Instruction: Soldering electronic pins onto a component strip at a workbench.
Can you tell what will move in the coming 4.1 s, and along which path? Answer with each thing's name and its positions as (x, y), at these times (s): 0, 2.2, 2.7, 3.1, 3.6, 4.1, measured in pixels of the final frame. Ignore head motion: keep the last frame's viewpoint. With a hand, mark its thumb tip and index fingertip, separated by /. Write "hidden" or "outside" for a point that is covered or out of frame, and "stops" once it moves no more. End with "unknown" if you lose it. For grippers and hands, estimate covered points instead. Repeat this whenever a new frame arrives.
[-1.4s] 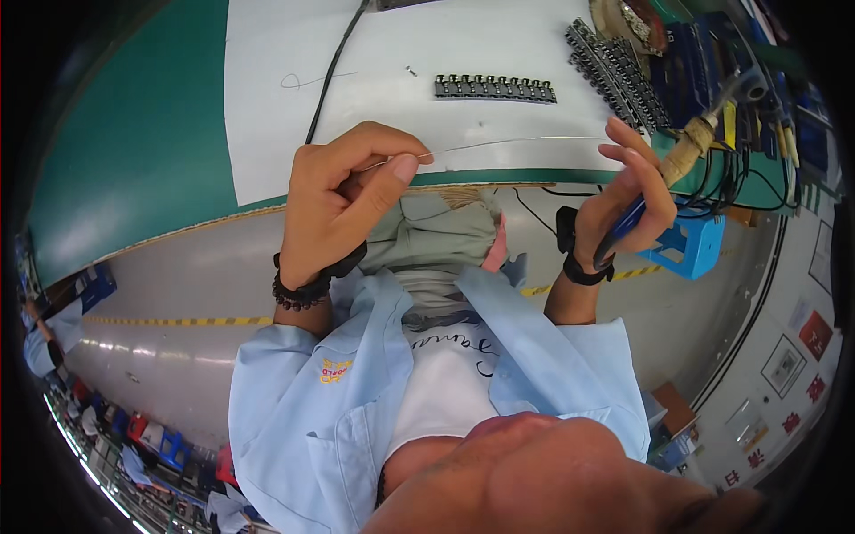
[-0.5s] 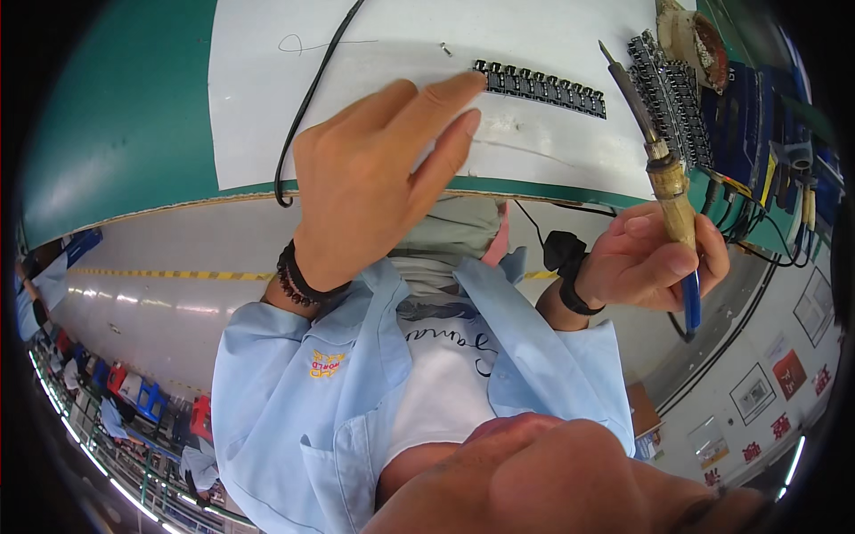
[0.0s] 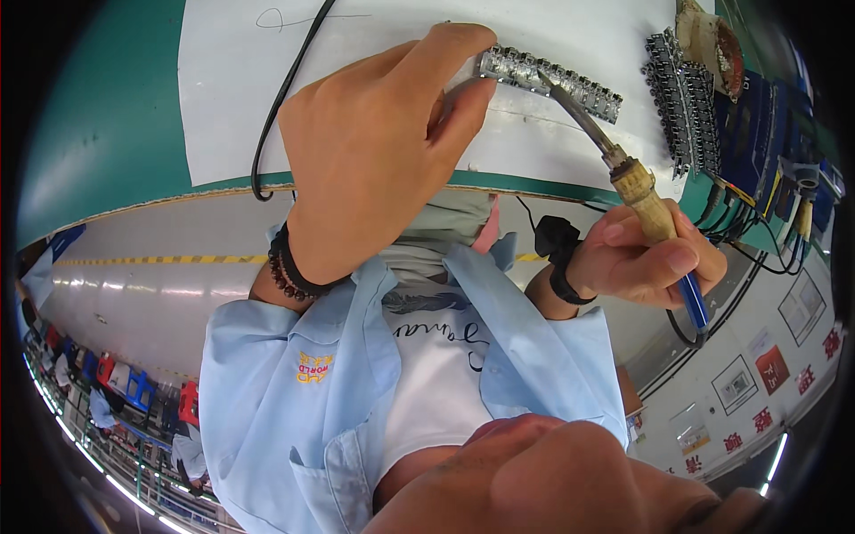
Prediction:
soldering iron with blue taped handle: (640, 195) (617, 186) (603, 195) (603, 195) (626, 184) (646, 163)
left hand: (470, 88)/(486, 43) (479, 98)/(497, 53) (476, 100)/(498, 54) (479, 100)/(501, 53) (483, 100)/(501, 55) (487, 102)/(505, 57)
right hand: (683, 272)/(685, 217) (663, 248)/(667, 200) (629, 260)/(651, 226) (621, 256)/(650, 224) (683, 236)/(672, 210) (715, 196)/(677, 184)

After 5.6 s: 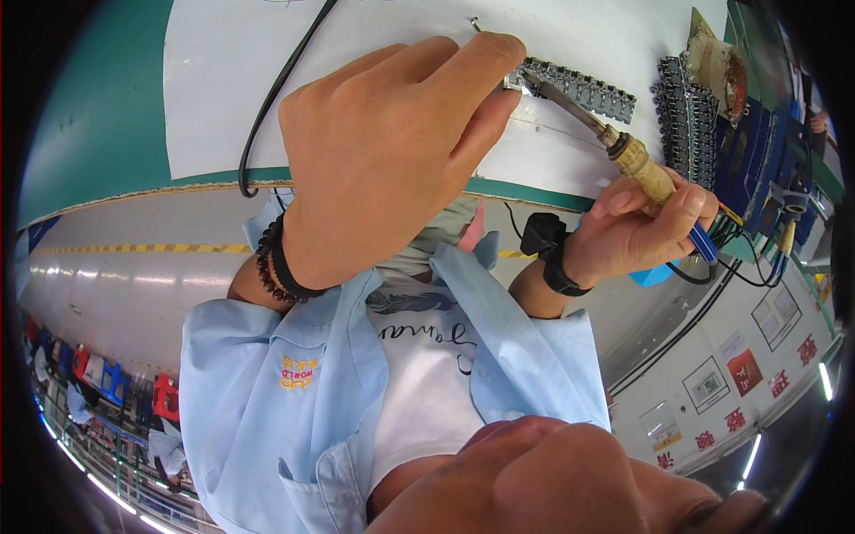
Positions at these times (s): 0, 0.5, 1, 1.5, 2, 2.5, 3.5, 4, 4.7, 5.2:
soldering iron with blue taped handle: (641, 170) (640, 170) (648, 180) (647, 181) (644, 179) (644, 220) (638, 196) (650, 213) (713, 210) (670, 131)
black and silver component strip: (569, 85) (572, 88) (576, 90) (579, 93) (581, 96) (584, 98) (590, 103) (594, 107) (592, 117) (584, 112)
thin solder wire: (534, 124) (537, 126) (539, 127) (541, 129) (543, 130) (546, 134) (552, 141) (555, 146) (554, 154) (512, 117)
right hand: (702, 202)/(668, 187) (703, 204)/(670, 191) (707, 213)/(674, 197) (706, 217)/(675, 198) (710, 218)/(676, 196) (694, 271)/(670, 233) (694, 248)/(668, 211) (703, 270)/(667, 230) (650, 186)/(676, 181) (575, 122)/(613, 136)

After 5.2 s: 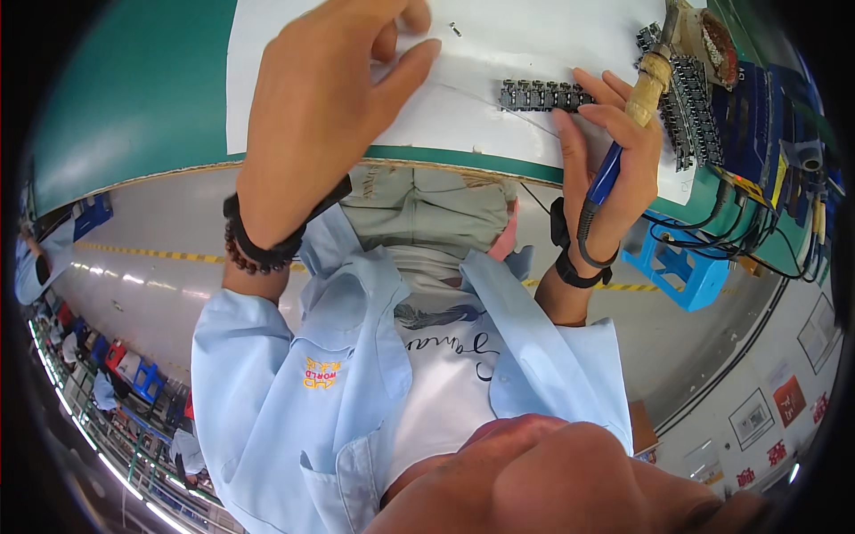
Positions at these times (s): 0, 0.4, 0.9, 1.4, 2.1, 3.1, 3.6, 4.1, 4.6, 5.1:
soldering iron with blue taped handle: (645, 96) (638, 90) (668, 123) (712, 153) (719, 135) (704, 127) (647, 107) (672, 150) (628, 160) (626, 159)
black and silver component strip: (561, 96) (556, 97) (574, 107) (632, 150) (690, 187) (673, 185) (562, 139) (548, 115) stops
thin solder wire: (484, 101) (451, 118) (506, 142) (589, 187) (653, 228) (642, 242) (500, 217) (477, 235) (471, 254) (474, 256)
small metal pin: (456, 29) (454, 35) (491, 85) (571, 122) (657, 138) (640, 146) (424, 133) (462, 170) (504, 183) (503, 188)
left hand: (434, 47)/(417, 38) (438, 37)/(441, 15) (481, 71)/(472, 77) (558, 113)/(554, 120) (631, 115)/(638, 134) (619, 119)/(624, 141) (399, 116)/(420, 137) (461, 153)/(449, 158) (491, 187)/(474, 192) (486, 182)/(468, 193)
right hand: (559, 110)/(589, 111) (549, 111)/(584, 109) (554, 121)/(600, 131) (625, 175)/(666, 174) (716, 224)/(700, 184) (695, 222)/(687, 178) (585, 138)/(606, 140) (562, 142)/(595, 149) (497, 202)/(548, 207) (496, 205)/(559, 207)

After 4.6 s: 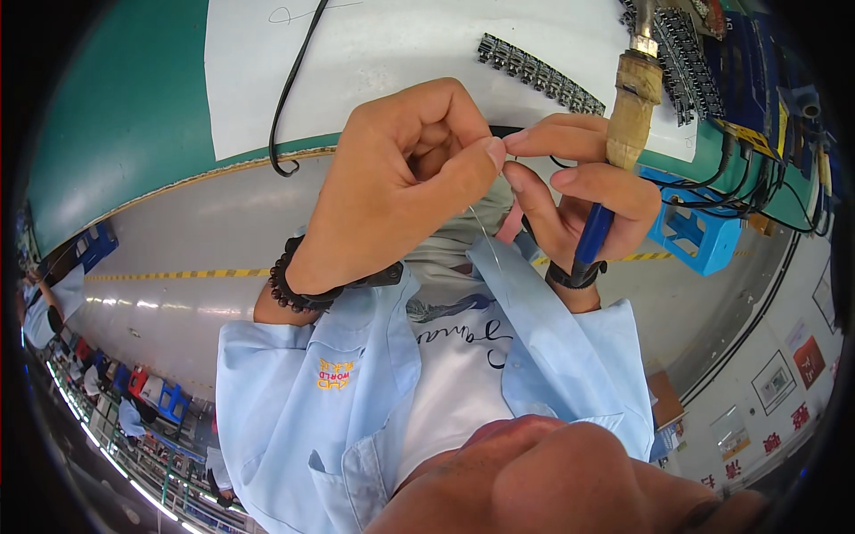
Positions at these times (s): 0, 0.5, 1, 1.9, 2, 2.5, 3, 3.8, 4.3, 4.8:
soldering iron with blue taped handle: (632, 112) (630, 111) (637, 97) (682, 102) (664, 76) (636, 68) (644, 103) (650, 119) (649, 130) (654, 116)
black and silver component strip: (542, 76) (542, 76) (542, 76) (542, 76) (542, 76) (549, 79) (545, 110) (548, 124) (545, 134) (551, 123)
thin solder wire: (480, 224) (483, 227) (440, 175) (443, 141) (443, 135) (476, 118) (466, 147) (466, 165) (467, 168) hidden
small metal pin: (506, 148) (505, 154) (524, 159) (518, 109) (516, 101) (510, 68) (493, 112) (491, 132) (491, 136) (502, 165)
left hand: (492, 153)/(475, 160) (487, 148)/(470, 162) (498, 172)/(482, 158) (439, 136)/(464, 121) (418, 100)/(435, 86) (518, 78)/(524, 76) (459, 111)/(483, 100) (454, 135)/(480, 122) (447, 133)/(473, 123) (440, 145)/(465, 132)
right hand: (502, 169)/(554, 165) (501, 172)/(565, 165) (518, 169)/(593, 162) (548, 128)/(605, 137) (564, 93)/(603, 107) (567, 109)/(590, 106) (557, 134)/(587, 146) (570, 140)/(597, 156) (561, 147)/(587, 169) (571, 141)/(596, 148)

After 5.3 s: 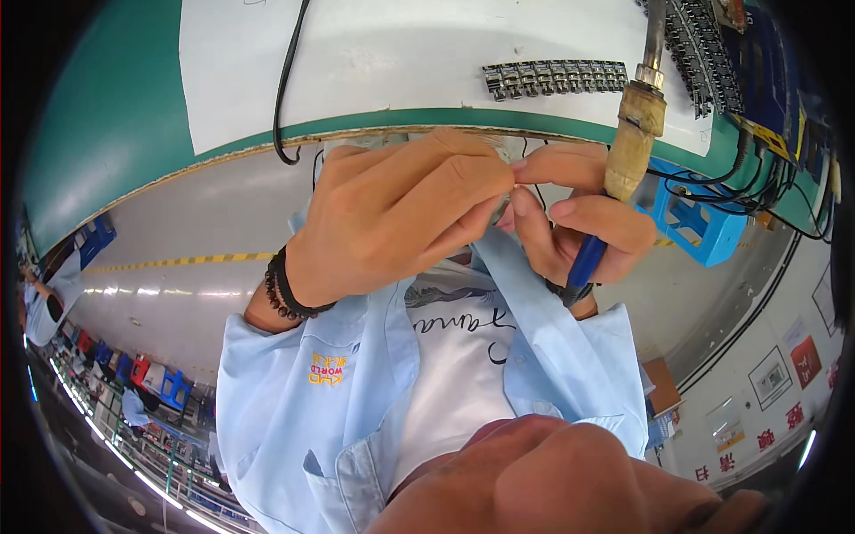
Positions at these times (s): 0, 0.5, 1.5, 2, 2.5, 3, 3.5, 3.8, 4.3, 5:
soldering iron with blue taped handle: (633, 142) (642, 135) (708, 179) (685, 215) (641, 215) (627, 205) (613, 205) (607, 198) (605, 195) (599, 194)
small metal pin: (514, 180) (516, 178) (490, 90) (490, 93) (494, 88) (498, 79) (503, 86) stops
left hand: (465, 179)/(490, 176) (483, 185)/(494, 170) (466, 101)/(478, 84) (475, 99)/(486, 82) (477, 94)/(491, 79) (476, 97)/(489, 78) (483, 98)/(496, 79) (486, 99)/(498, 80) (475, 102)/(488, 82) (461, 96)/(472, 76)
right hand: (504, 194)/(557, 198) (513, 188)/(568, 196) (674, 273)/(710, 191) (689, 347)/(717, 255) (677, 356)/(680, 248) (661, 356)/(665, 242) (646, 363)/(646, 234) (637, 361)/(634, 228) (627, 359)/(634, 224) (615, 353)/(625, 225)

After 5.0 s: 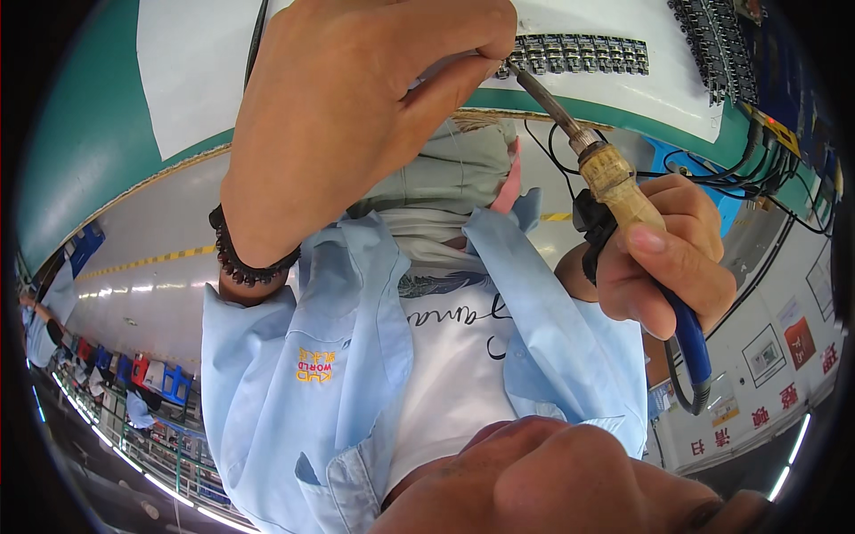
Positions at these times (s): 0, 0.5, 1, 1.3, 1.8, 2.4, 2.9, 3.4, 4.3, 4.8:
soldering iron with blue taped handle: (619, 190) (662, 221) (709, 78) (690, 77) outside outside (656, 104) (732, 75) (725, 76) (709, 66)
black and silver component strip: (574, 53) (574, 53) (574, 53) (574, 53) (574, 53) (574, 53) (574, 53) (580, 25) (579, 40) (547, 24)
thin solder wire: hidden (448, 138) (436, 143) (425, 137) hidden hidden hidden (440, 151) (441, 147) (436, 140)
left hand: (455, 69)/(468, 46) (446, 56)/(450, 40) (419, 53)/(408, 47) (419, 29)/(400, 29) (390, 50)/(361, 67) (479, 62)/(460, 49) (422, 90)/(401, 85) (480, 34)/outside (465, 1)/outside outside
right hand: (628, 367)/(646, 226) (654, 369)/(674, 258) (626, 89)/(669, 71) (636, 78)/(687, 53) outside outside (652, 58)/(688, 47) (657, 67)/(673, 57) (620, 79)/(670, 91) (613, 68)/(653, 71)

